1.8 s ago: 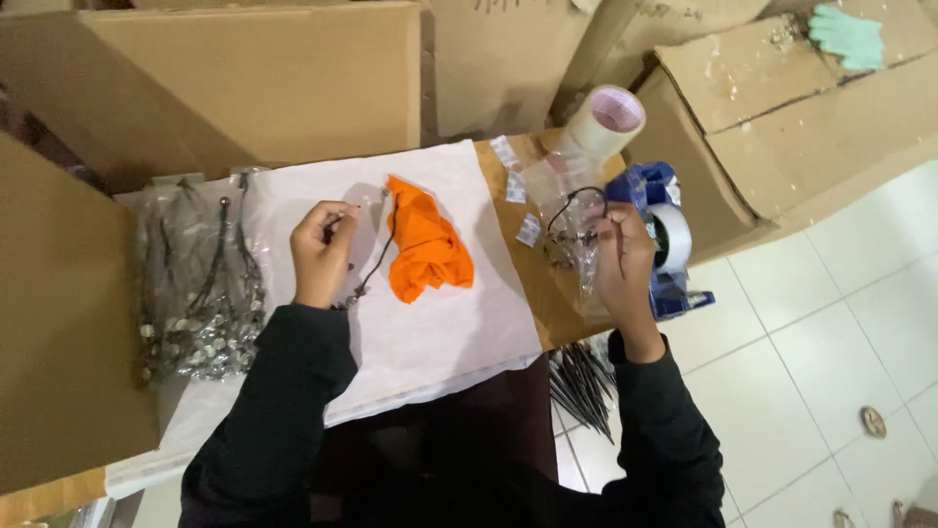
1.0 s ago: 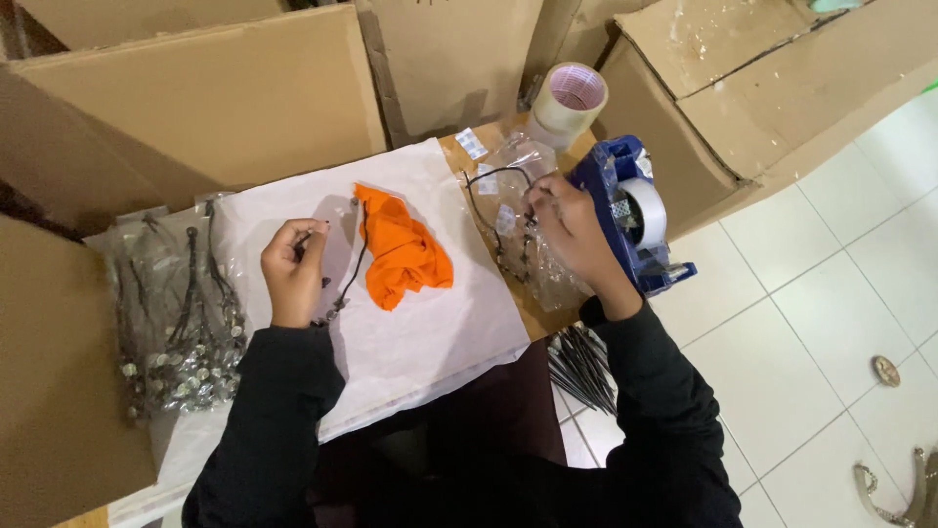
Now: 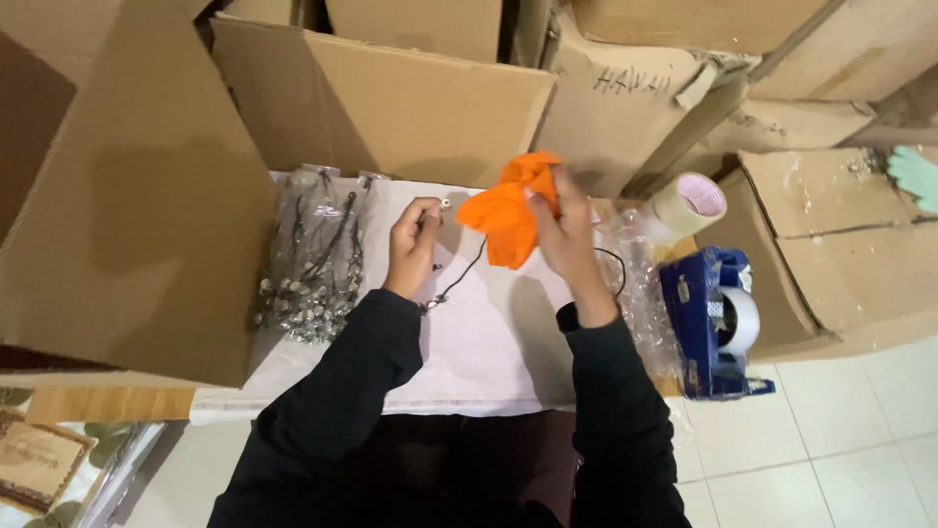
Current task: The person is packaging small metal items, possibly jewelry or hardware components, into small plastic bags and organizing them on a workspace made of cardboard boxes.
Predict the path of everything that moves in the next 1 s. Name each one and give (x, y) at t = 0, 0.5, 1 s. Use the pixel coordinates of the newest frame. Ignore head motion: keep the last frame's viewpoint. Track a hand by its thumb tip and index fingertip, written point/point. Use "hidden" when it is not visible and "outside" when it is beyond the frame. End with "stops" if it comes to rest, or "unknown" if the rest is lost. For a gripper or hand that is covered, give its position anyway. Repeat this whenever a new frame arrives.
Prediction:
orange cloth: (511, 208) (463, 236) (465, 236)
left hand: (433, 209)/(445, 211) (465, 227)/(470, 218) (464, 227)/(469, 222)
right hand: (535, 194)/(531, 176) (476, 210)/(479, 226) (474, 207)/(479, 218)

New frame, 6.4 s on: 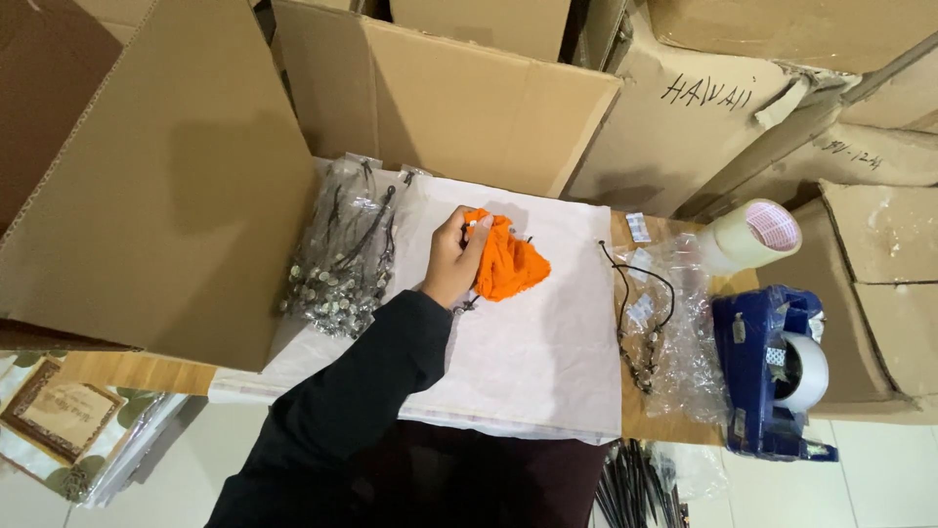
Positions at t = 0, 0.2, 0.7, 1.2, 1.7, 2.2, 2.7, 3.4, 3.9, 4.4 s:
orange cloth: (506, 260) (506, 261) (511, 264) (507, 268) (505, 262) (535, 246) (503, 269) (507, 274) (514, 271) (523, 262)
left hand: (486, 218)/(486, 234) (488, 218)/(488, 234) (492, 222)/(493, 236) (492, 227)/(491, 238) (494, 235)/(497, 230) (488, 228)/(494, 223) (492, 235)/(495, 221) (495, 233)/(497, 223) stops

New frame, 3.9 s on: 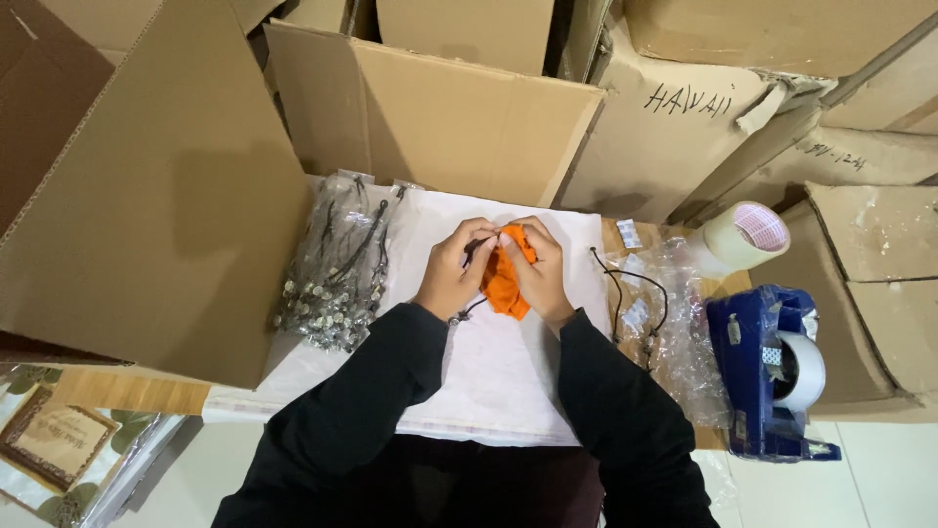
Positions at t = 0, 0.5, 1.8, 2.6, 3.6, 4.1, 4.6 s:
black cord necklace with metal beads: (465, 308) (463, 308) (463, 307) (464, 307) (432, 273) (468, 299) (467, 301)
left hand: (491, 238)/(494, 229) (488, 238)/(492, 229) (490, 239)/(495, 224) (481, 232)/(489, 216) (498, 246)/(501, 210) (496, 238)/(500, 233) (486, 232)/(491, 233)
right hand: (504, 234)/(499, 238) (539, 223)/(544, 217) (504, 235)/(501, 231) (525, 226)/(537, 227) (513, 230)/(515, 223) (524, 228)/(517, 235) (507, 240)/(519, 239)

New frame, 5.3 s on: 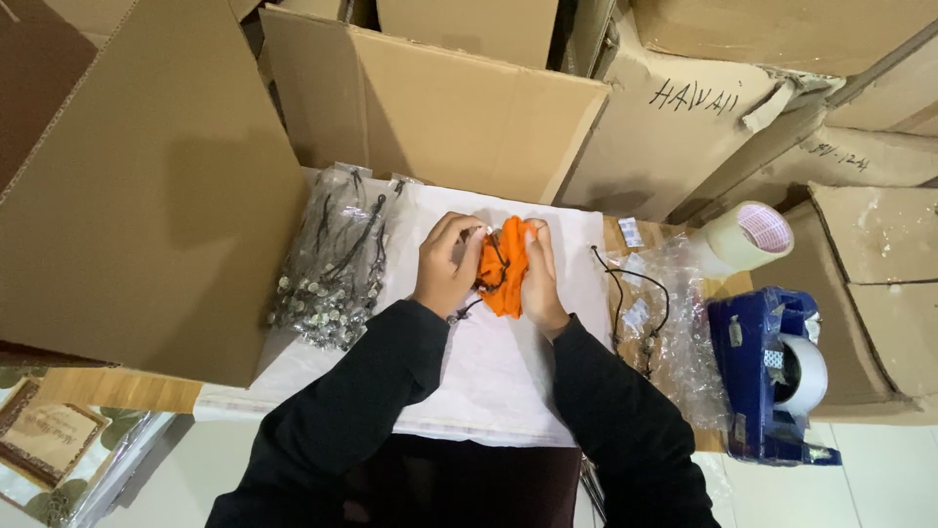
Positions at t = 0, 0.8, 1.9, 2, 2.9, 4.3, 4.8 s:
orange cloth: (504, 268) (494, 275) (524, 249) (531, 251) (529, 252) (520, 256) (524, 231)
black cord necklace with metal beads: (471, 296) (465, 297) (482, 285) (482, 284) (486, 276) (485, 265) (504, 254)
left hand: (481, 227)/(486, 229) (456, 214)/(459, 212) (399, 194)/(404, 191) (398, 195)/(404, 191) (485, 216)/(473, 196) (511, 212)/(479, 178) (505, 223)/(492, 224)
right hand: (532, 231)/(524, 237) (505, 235)/(495, 235) (561, 217)/(559, 207) (580, 212)/(584, 203) (522, 234)/(512, 218) (531, 229)/(525, 203) (516, 231)/(511, 211)

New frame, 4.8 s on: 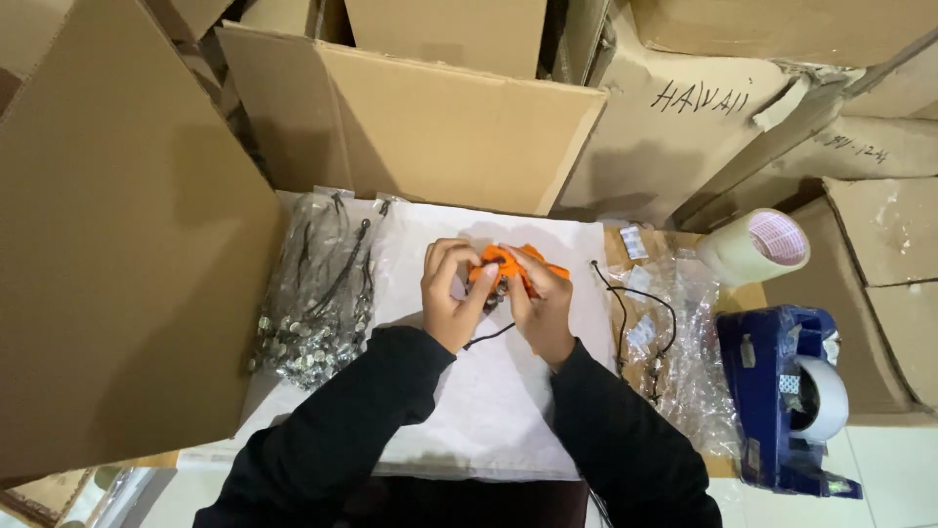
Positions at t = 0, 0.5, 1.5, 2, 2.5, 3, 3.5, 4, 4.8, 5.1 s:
orange cloth: (516, 267) (510, 280) (510, 284) (499, 288) (502, 285) (505, 287) (506, 284) (499, 297) stops
black cord necklace with metal beads: (494, 295) (477, 304) (468, 311) (462, 300) (463, 306) (474, 300) (464, 298) (466, 335) (475, 300) (477, 300)
left hand: (494, 263)/(480, 264) (457, 250)/(473, 262) (462, 248)/(473, 264) (449, 238)/(462, 249) (460, 240)/(472, 255) (454, 241)/(467, 255) (461, 241)/(473, 253) (487, 261)/(496, 271) (475, 254)/(485, 259) (475, 254)/(485, 261)
right hand: (507, 266)/(501, 247) (520, 263)/(508, 243) (481, 278)/(481, 267) (512, 257)/(506, 267) (471, 281)/(472, 269) (497, 266)/(499, 292) (537, 254)/(521, 248) (501, 264)/(499, 258) (513, 263)/(506, 259) (493, 270)/(504, 268)

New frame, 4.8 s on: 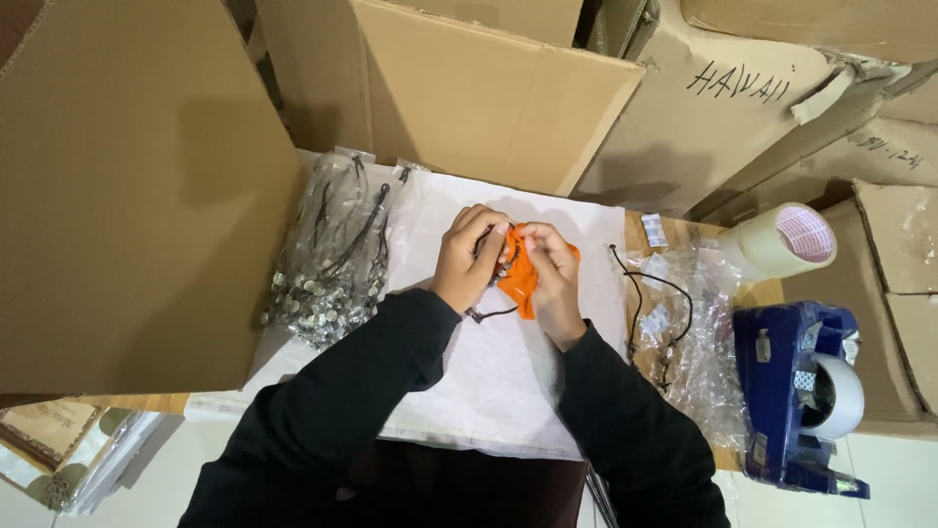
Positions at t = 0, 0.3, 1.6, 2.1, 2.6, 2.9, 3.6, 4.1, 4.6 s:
black cord necklace with metal beads: (497, 271) (500, 271) (478, 259) (473, 267) (479, 266) (484, 269) (493, 272) (499, 273) (484, 271)
left hand: (503, 223)/(512, 229) (502, 223)/(511, 232) (463, 197)/(480, 205) (475, 198)/(491, 209) (463, 199)/(478, 204) (486, 211)/(493, 217) (507, 222)/(510, 226) (505, 220)/(507, 224) (493, 213)/(497, 220)
right hand: (537, 238)/(530, 233) (518, 242)/(529, 241) (534, 243)/(523, 223) (478, 261)/(476, 245) (513, 237)/(502, 229) (537, 223)/(523, 232) (519, 239)/(504, 230) (531, 236)/(524, 226) (500, 261)/(510, 235)

